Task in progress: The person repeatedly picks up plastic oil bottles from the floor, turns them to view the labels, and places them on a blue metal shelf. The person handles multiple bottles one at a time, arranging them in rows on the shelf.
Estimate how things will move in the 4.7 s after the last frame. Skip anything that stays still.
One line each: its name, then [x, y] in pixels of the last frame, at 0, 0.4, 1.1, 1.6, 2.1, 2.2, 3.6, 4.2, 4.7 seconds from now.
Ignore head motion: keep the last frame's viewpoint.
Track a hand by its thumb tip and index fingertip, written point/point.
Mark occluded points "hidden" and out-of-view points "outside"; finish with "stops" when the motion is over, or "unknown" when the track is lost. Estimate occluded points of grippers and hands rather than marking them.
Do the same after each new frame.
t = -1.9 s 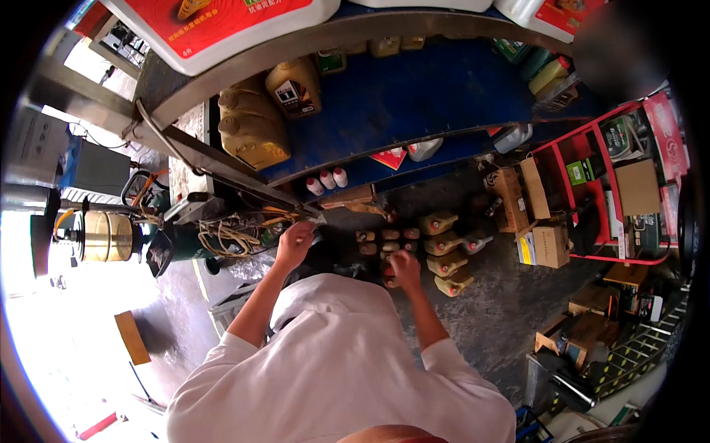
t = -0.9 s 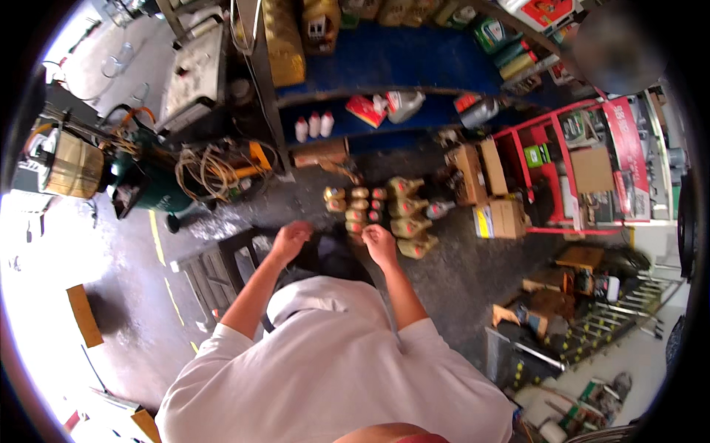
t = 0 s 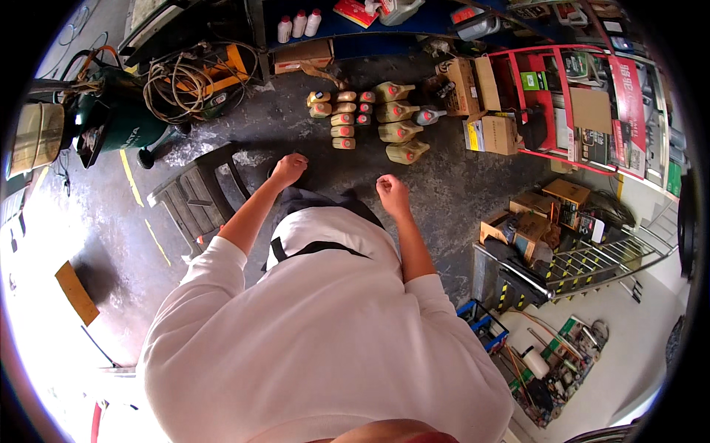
gold oil bottle with green label and red cap: [321, 110] [321, 110] [321, 110] [321, 110] [321, 110] [323, 110] [363, 133] [402, 91] [415, 78]
left hand: [304, 164]/[306, 162] [307, 162]/[307, 160] [322, 149]/[315, 140] [319, 125]/[310, 110] [315, 113]/[315, 109] [316, 112]/[316, 109] [355, 145]/[353, 130] [406, 91]/[407, 73] [429, 73]/[429, 54]
right hand: [377, 182]/[379, 180] [377, 177]/[378, 175] [362, 156]/[363, 155] [339, 145]/[340, 142] [337, 139]/[338, 135] [337, 141]/[338, 137] [362, 161]/[372, 136] [393, 116]/[411, 92] [399, 92]/[408, 71]

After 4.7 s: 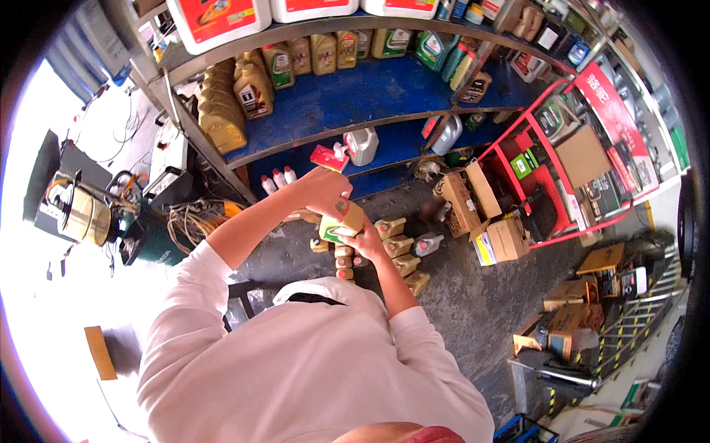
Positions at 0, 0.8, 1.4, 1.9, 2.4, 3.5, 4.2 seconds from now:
gold oil bottle with green label and red cap: [342, 223] [332, 219] [341, 226] [383, 232] [378, 228] [413, 210] [380, 185]
left hand: [336, 218]/[337, 199] [306, 202]/[305, 194] [306, 217]/[311, 216] [335, 244]/[338, 238] [343, 244]/[344, 236] [315, 204]/[318, 200] [312, 188]/[316, 184]
right hand: [340, 237]/[349, 215] [340, 223]/[338, 216] [355, 225]/[347, 222] [401, 229]/[381, 222] [387, 232]/[384, 223] [409, 213]/[426, 215] [393, 188]/[391, 184]

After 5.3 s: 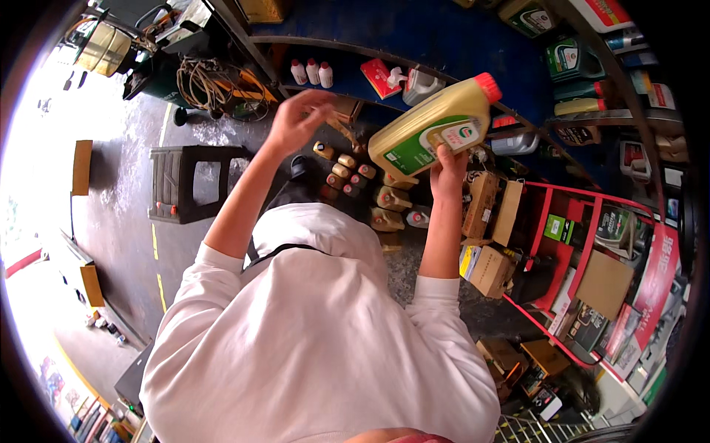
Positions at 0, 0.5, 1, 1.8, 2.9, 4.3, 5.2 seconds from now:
gold oil bottle with green label and red cap: [433, 127] [375, 68] [365, 5] outside outside outside outside
left hand: [330, 112]/[333, 99] [364, 106]/[367, 75] [358, 32]/[357, 6] [352, 26]/[340, 15] [355, 12]/outside [318, 181]/[322, 175] [297, 179]/[300, 174]
right hand: [441, 146]/[448, 126] [387, 93]/[398, 77] [373, 28]/[391, 13] [363, 27]/[387, 13] outside [360, 191]/[362, 187] [331, 189]/[336, 181]

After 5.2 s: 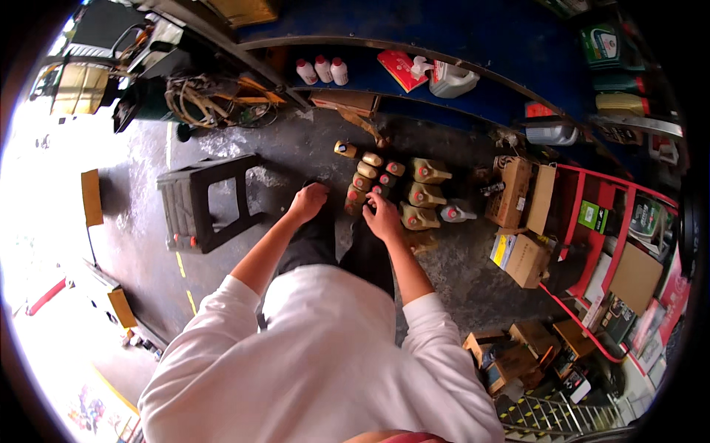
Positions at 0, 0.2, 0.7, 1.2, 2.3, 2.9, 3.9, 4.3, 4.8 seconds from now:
gold oil bottle with yellow label and black cap: [345, 148] [345, 148] [345, 148] [343, 149] [339, 184] [356, 201] [374, 147] [372, 149] [370, 162]
left hand: [323, 195]/[326, 189] [321, 182]/[320, 173] [329, 163]/[328, 143] [336, 153]/[342, 138] [329, 193]/[335, 172] [337, 209]/[350, 181] [332, 168]/[349, 114] [342, 168]/[356, 127] [348, 173]/[359, 140]
right hand: [364, 205]/[369, 195] [355, 193]/[362, 179] [349, 169]/[357, 152] [347, 157]/[351, 144] [348, 195]/[350, 176] [358, 219]/[371, 192] [412, 139]/[410, 115] [402, 142]/[402, 116] [398, 145]/[397, 125]

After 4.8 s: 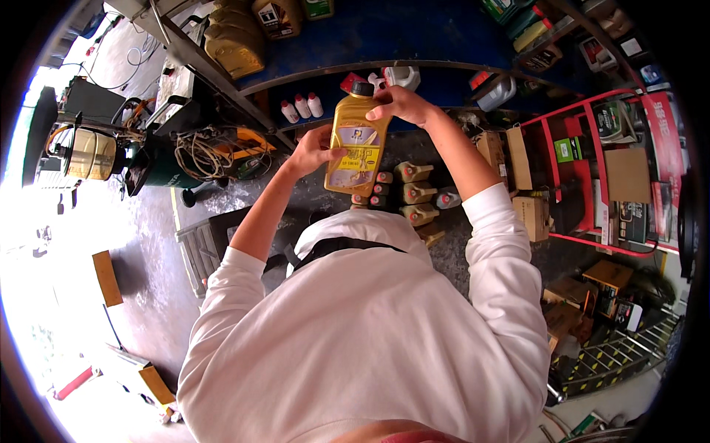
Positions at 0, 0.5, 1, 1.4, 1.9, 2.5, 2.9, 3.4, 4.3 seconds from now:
gold oil bottle with yellow label and black cap: [357, 142] [358, 143] [356, 143] [367, 159] [385, 169] [382, 159] [370, 119] [341, 43] [329, 30]
left hand: [345, 152]/[346, 134] [346, 150]/[349, 137] [342, 151]/[344, 140] [352, 167]/[353, 154] [370, 176]/[365, 165] [369, 171]/[362, 157] [361, 132]/[355, 119] [333, 59]/[325, 40] [329, 79]/[326, 52]
right hand: [370, 118]/[367, 112] [389, 98]/[381, 107] [368, 158]/[364, 146] [379, 176]/[371, 162] [395, 179]/[385, 168] [394, 172]/[383, 157] [383, 139]/[375, 122] [349, 69]/[352, 49] [339, 57]/[351, 43]

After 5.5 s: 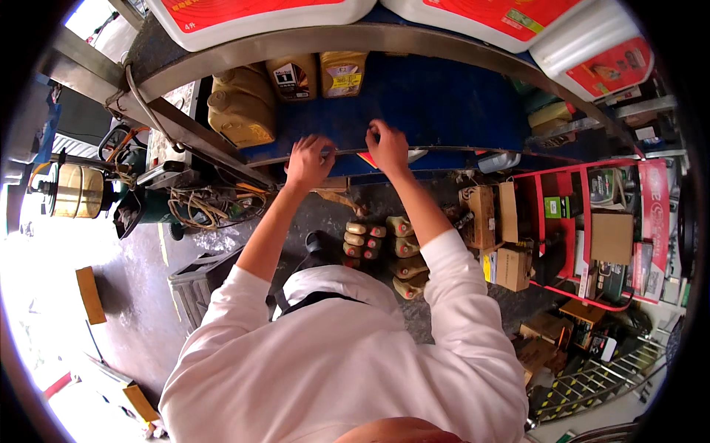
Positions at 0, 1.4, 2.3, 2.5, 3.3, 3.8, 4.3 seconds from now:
left hand: [331, 155]/[331, 147] [352, 300]/[352, 296] [325, 331]/[327, 327] [325, 333]/[327, 329] [329, 328]/[327, 316] [338, 295]/[338, 280] [346, 281]/[346, 268]
right hand: [369, 132]/[371, 124] [404, 289]/[404, 284] [388, 318]/[381, 315] [395, 326]/[387, 323] [373, 313]/[374, 308] [364, 297]/[371, 284] [354, 282]/[358, 269]

